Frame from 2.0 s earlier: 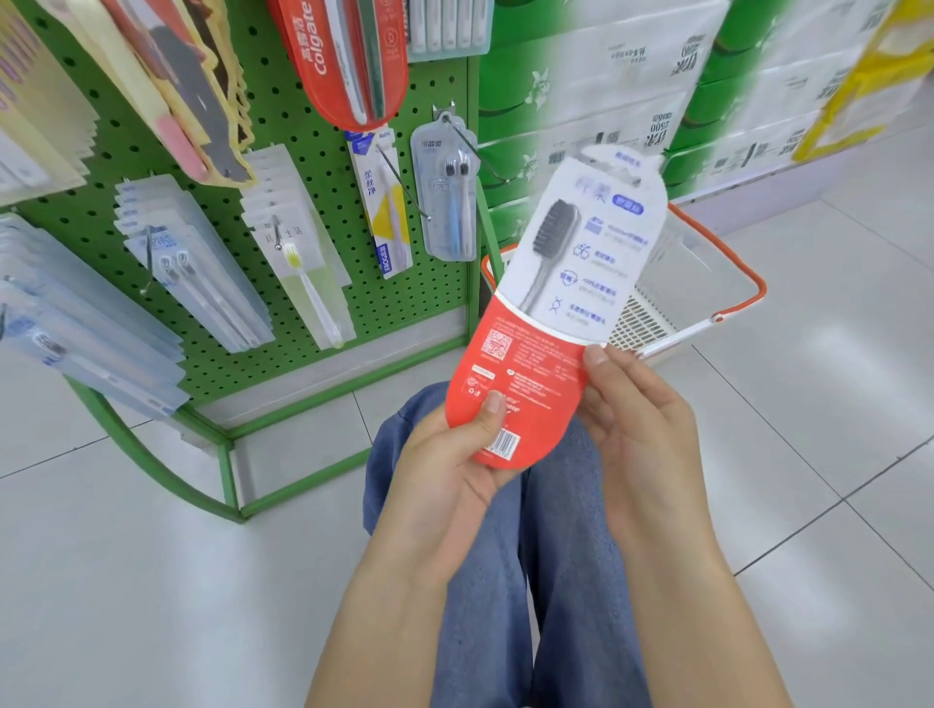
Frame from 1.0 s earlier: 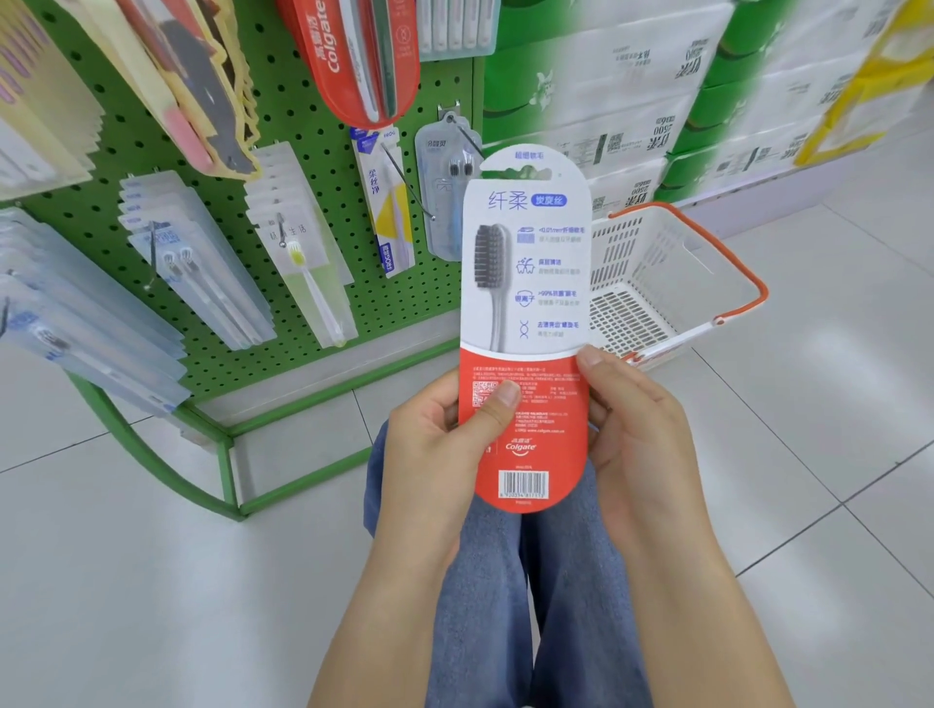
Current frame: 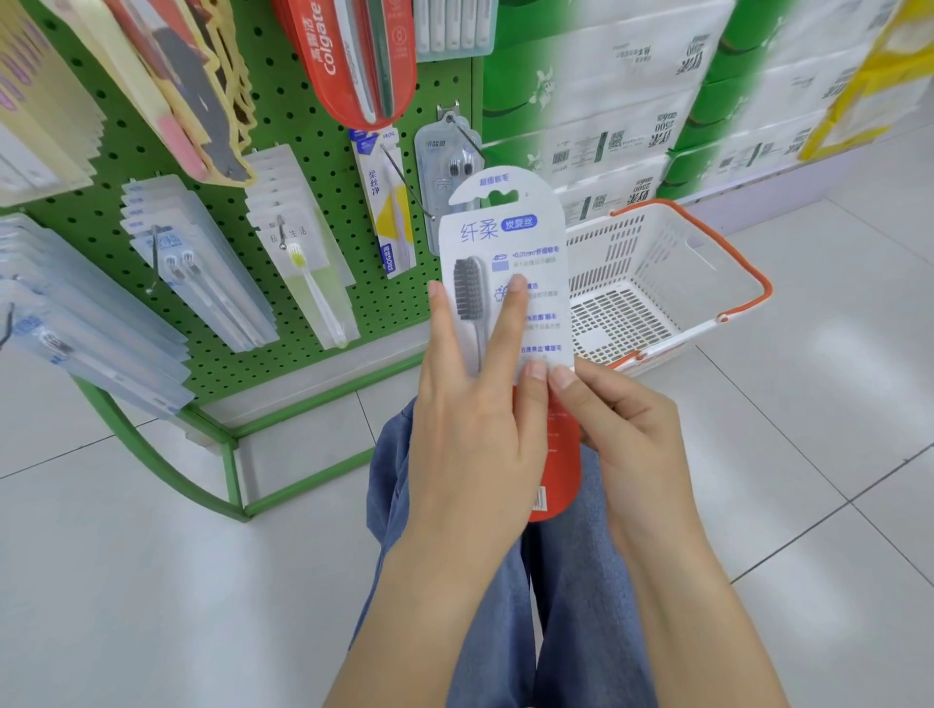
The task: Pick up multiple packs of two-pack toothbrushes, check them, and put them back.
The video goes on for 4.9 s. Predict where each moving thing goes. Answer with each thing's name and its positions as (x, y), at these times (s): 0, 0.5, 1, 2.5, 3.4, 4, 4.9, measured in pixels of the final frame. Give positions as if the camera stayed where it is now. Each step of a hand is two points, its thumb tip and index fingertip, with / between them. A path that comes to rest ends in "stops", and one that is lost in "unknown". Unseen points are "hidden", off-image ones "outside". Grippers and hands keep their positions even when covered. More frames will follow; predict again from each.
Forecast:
red and white Colgate toothbrush two-pack: (525, 345) (522, 356) (561, 330) (537, 316) outside outside outside
left hand: (544, 358)/(528, 273) (515, 344)/(481, 267) (575, 435)/(519, 332) (444, 258)/(476, 249) unknown
right hand: (554, 371)/(529, 349) (559, 373)/(534, 352) (575, 364)/(558, 339) (580, 315)/(556, 290) outside outside outside

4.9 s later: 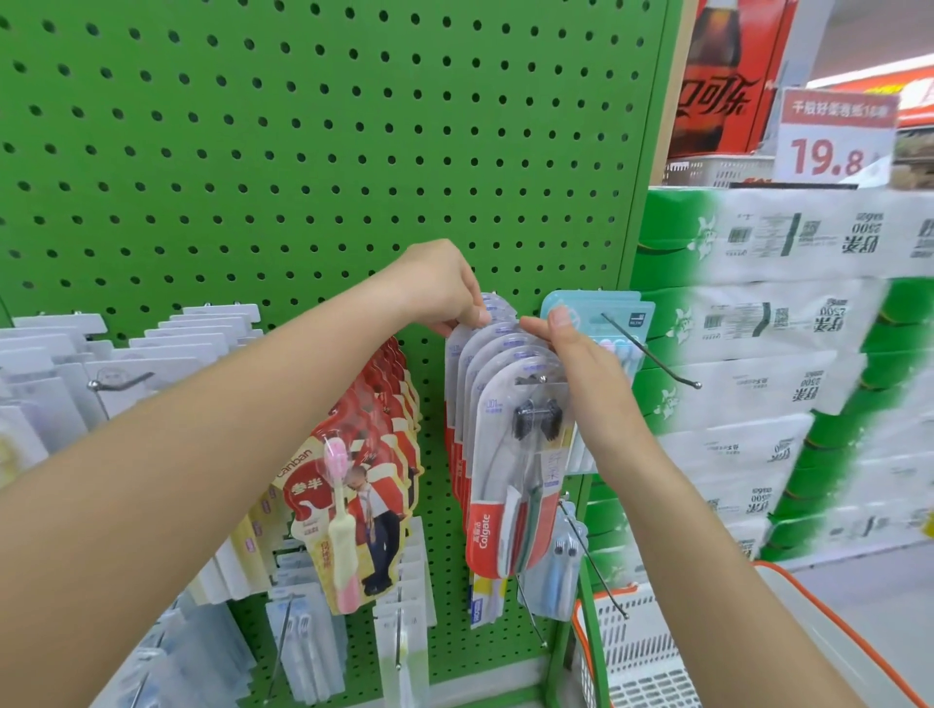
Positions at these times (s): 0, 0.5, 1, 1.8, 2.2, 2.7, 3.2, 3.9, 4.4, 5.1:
red and white Colgate toothbrush two-pack: hidden hidden (453, 382) (433, 424) (433, 432) outside outside outside outside outside
left hand: (491, 317)/(485, 317) (502, 307)/(491, 310) (476, 316)/(470, 316) (411, 307)/(413, 298) (434, 229)/(423, 163) (626, 658)/(623, 661) outside outside outside outside
right hand: (549, 301)/(513, 317) (552, 309)/(515, 318) (551, 311)/(512, 327) (589, 354)/(571, 336) (676, 491)/(634, 453) outside outside outside outside outside

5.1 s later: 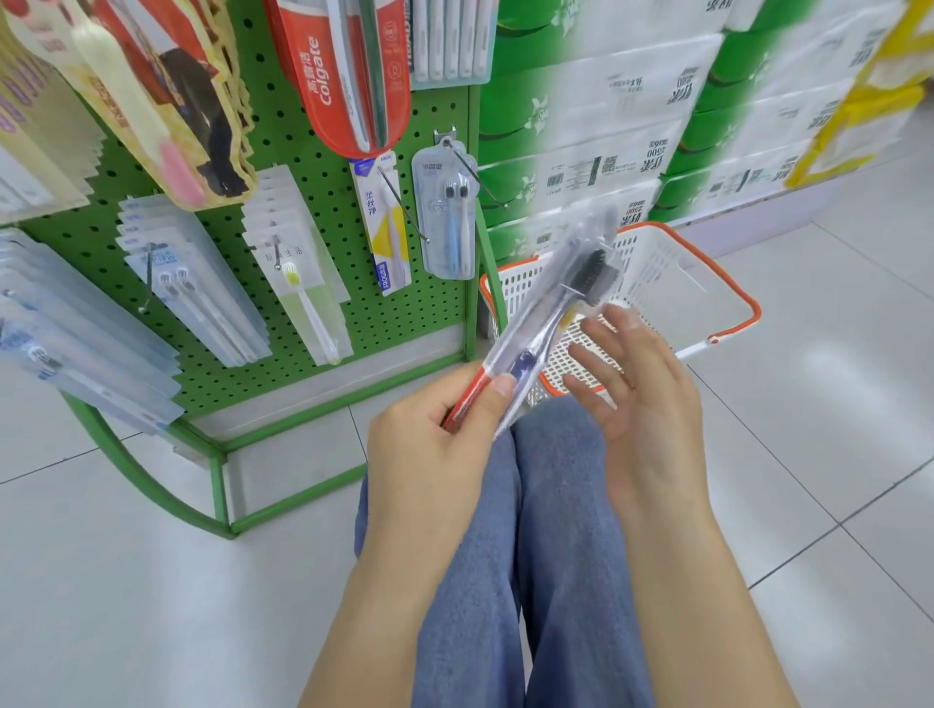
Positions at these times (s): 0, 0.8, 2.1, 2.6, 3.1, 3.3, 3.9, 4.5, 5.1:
red and white Colgate toothbrush two-pack: (534, 330) (558, 344) (561, 361) (583, 358) (516, 335) (522, 347) (518, 373) (511, 376) (529, 400)
left hand: (509, 374)/(495, 412) (531, 400)/(516, 433) (530, 421)/(512, 392) (557, 460)/(552, 373) (490, 407)/(499, 381) (496, 420)/(513, 402) (522, 430)/(527, 414) (479, 400)/(506, 401) (479, 419)/(504, 422)
right hand: (619, 316)/(602, 311) (628, 296)/(616, 305) (575, 373)/(564, 374) (596, 371)/(590, 382) (581, 368)/(580, 345) (569, 370)/(551, 357) (560, 382)/(544, 370) (525, 381)/(549, 354) (573, 300)/(575, 315)

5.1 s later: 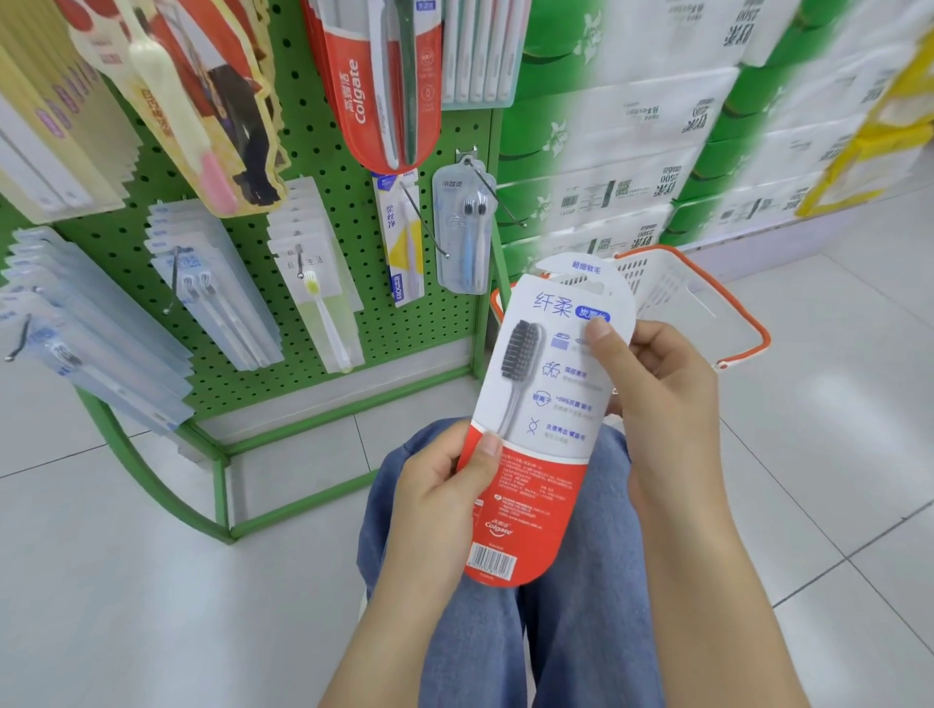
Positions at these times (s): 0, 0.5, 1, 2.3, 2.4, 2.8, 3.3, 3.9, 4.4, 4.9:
red and white Colgate toothbrush two-pack: (546, 418) (548, 420) (565, 400) (531, 347) (525, 312) (392, 159) outside outside outside outside
left hand: (495, 434)/(519, 439) (476, 412)/(493, 398) (544, 495)/(544, 387) (439, 278)/(466, 260) (407, 173)/(449, 161) outside unknown
right hand: (594, 321)/(594, 335) (619, 332)/(605, 344) (623, 333)/(620, 352) (578, 312)/(561, 296) (573, 275)/(556, 255) (457, 117)/(428, 91) outside outside outside outside

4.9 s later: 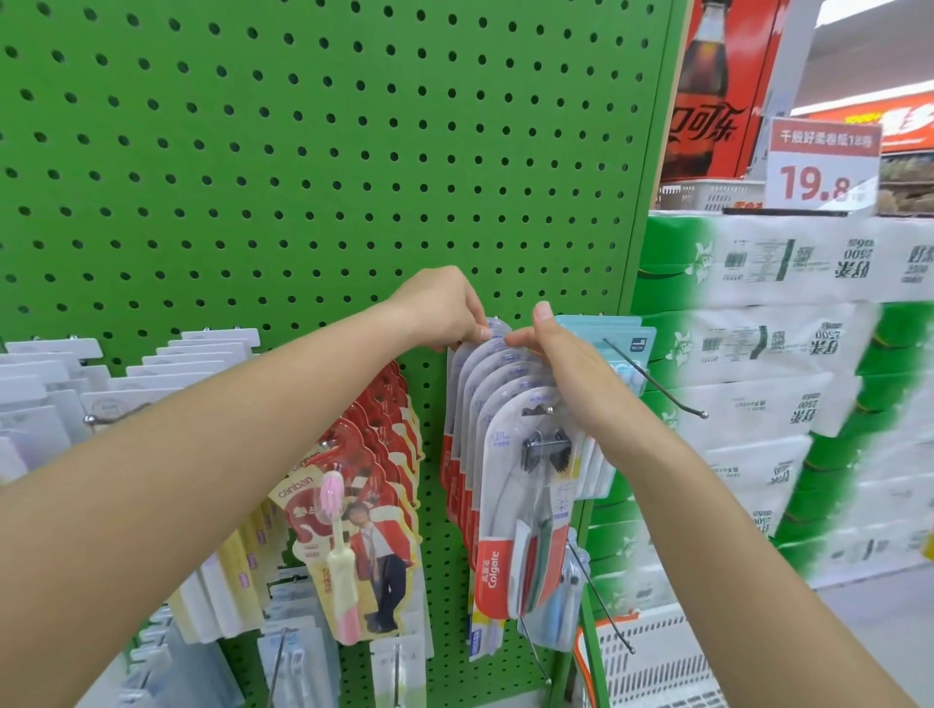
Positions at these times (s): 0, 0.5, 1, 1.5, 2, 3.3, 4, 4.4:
red and white Colgate toothbrush two-pack: hidden hidden (452, 414) (435, 437) (423, 436) outside outside outside
left hand: (491, 331)/(486, 334) (478, 319)/(468, 320) (480, 325)/(453, 331) (437, 331)/(417, 348) (425, 243)/(392, 271) outside outside outside
right hand: (538, 299)/(497, 335) (534, 301)/(496, 337) (536, 302)/(497, 334) (571, 304)/(528, 319) (688, 407)/(616, 417) outside outside outside

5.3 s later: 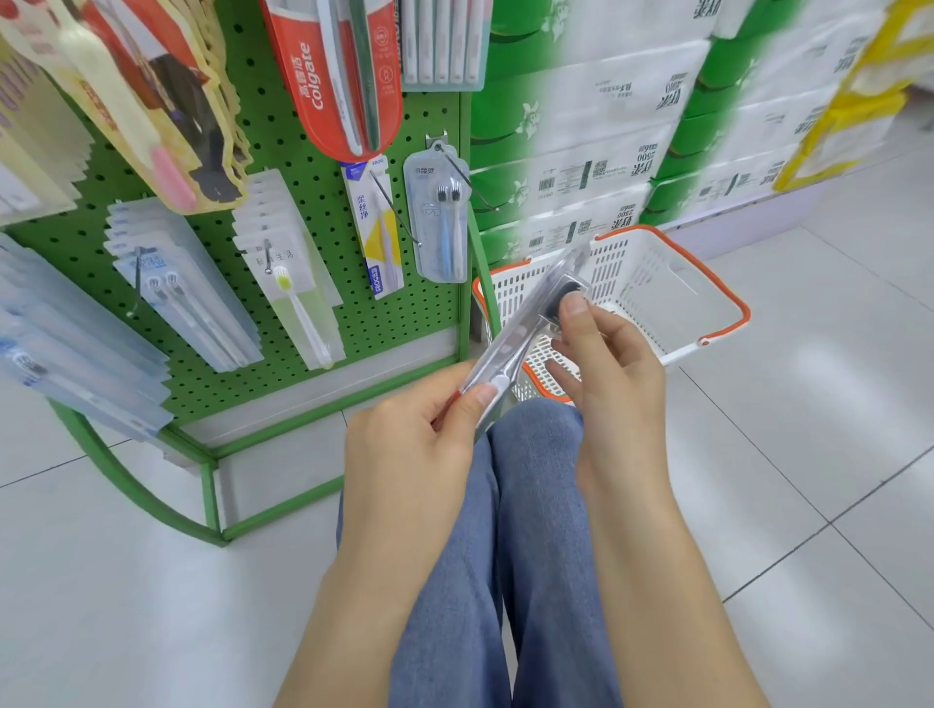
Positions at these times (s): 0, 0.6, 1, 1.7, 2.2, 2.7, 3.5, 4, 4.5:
red and white Colgate toothbrush two-pack: (518, 343) (475, 385) (524, 341) (525, 340) (547, 347) (490, 327) (504, 377) (498, 380) (518, 391)
left hand: (490, 384)/(499, 357) (436, 361)/(437, 360) (519, 415)/(485, 374) (500, 409)/(487, 372) (531, 474)/(511, 361) (467, 410)/(469, 358) (491, 431)/(499, 399) (480, 427)/(494, 400) (478, 418)/(475, 381)
right hand: (567, 300)/(561, 302) (509, 392)/(481, 372) (530, 376)/(521, 350) (528, 375)/(516, 350) (542, 371)/(534, 351) (559, 356)/(553, 345) (538, 377)/(521, 359) (535, 377)/(514, 361) (552, 371)/(532, 352)

